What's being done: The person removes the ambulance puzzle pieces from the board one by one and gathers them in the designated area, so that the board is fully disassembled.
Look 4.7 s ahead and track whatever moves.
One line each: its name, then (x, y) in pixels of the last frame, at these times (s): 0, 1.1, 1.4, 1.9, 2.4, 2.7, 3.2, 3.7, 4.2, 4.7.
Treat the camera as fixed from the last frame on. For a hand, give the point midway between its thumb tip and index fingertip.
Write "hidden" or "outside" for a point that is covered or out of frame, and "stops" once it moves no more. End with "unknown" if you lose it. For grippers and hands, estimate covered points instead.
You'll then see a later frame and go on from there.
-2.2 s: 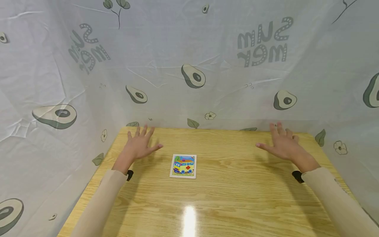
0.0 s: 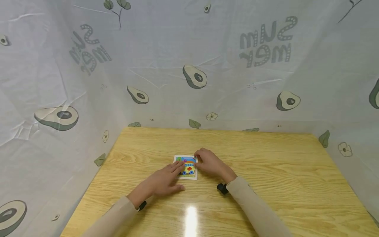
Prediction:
blue sky corner puzzle piece: (193, 160) (193, 160) (193, 160) (193, 160) (193, 160) (193, 160) (193, 160) (192, 158) (198, 155) (217, 153)
right hand: (198, 161) (196, 163) (196, 163) (197, 163) (197, 163) (197, 163) (196, 162) (196, 158) (203, 153) (223, 150)

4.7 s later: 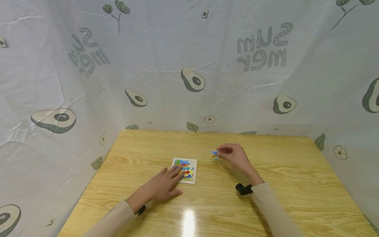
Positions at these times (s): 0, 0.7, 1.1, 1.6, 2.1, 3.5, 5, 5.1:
blue sky corner puzzle piece: (215, 155) (244, 159) (249, 162) (249, 164) (250, 166) stops
right hand: (221, 152) (248, 158) (253, 160) (255, 162) (256, 164) (258, 166) (205, 161) (202, 162)

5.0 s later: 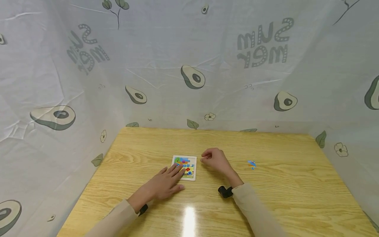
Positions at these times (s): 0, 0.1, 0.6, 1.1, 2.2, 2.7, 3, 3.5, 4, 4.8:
blue puzzle piece with red siren: (185, 161) (185, 161) (185, 161) (185, 161) (185, 161) (185, 161) (184, 161) (184, 161) (189, 154) (224, 152)
right hand: (205, 158) (202, 160) (193, 162) (191, 163) (192, 161) (191, 161) (191, 161) (191, 161) (196, 153) (232, 152)

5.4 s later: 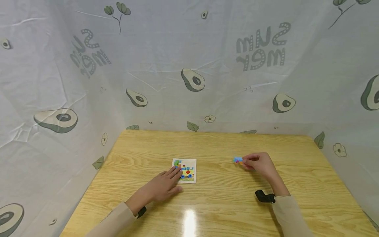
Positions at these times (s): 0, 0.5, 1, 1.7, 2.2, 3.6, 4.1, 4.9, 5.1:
right hand: (246, 160) (248, 163) (248, 164) (247, 164) (247, 164) (209, 153) (197, 158) (186, 164) (185, 166)

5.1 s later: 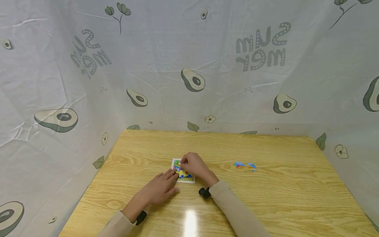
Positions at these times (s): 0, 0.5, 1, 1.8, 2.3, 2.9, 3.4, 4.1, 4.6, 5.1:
green tree corner puzzle piece: (177, 163) (177, 163) (177, 163) (177, 163) (177, 163) (178, 160) (187, 155) (207, 155) (217, 158) (222, 161)
right hand: (185, 166) (183, 167) (183, 166) (183, 167) (183, 166) (184, 162) (193, 153) (212, 153) (223, 155) (228, 158)

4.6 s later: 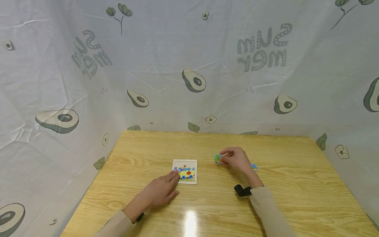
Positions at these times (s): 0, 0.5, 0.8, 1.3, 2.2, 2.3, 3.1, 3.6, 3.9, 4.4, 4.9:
green tree corner puzzle piece: (218, 159) (223, 161) (226, 162) (225, 162) stops
left hand: (183, 183) (182, 183) (182, 183) (183, 183) (183, 182) (183, 182) (183, 182) (183, 182) (183, 182) (184, 182) (190, 183)
right hand: (224, 156) (229, 159) (231, 160) (231, 161) (231, 162) (231, 162) (232, 163) (232, 161) (228, 155) (211, 152) (199, 164)

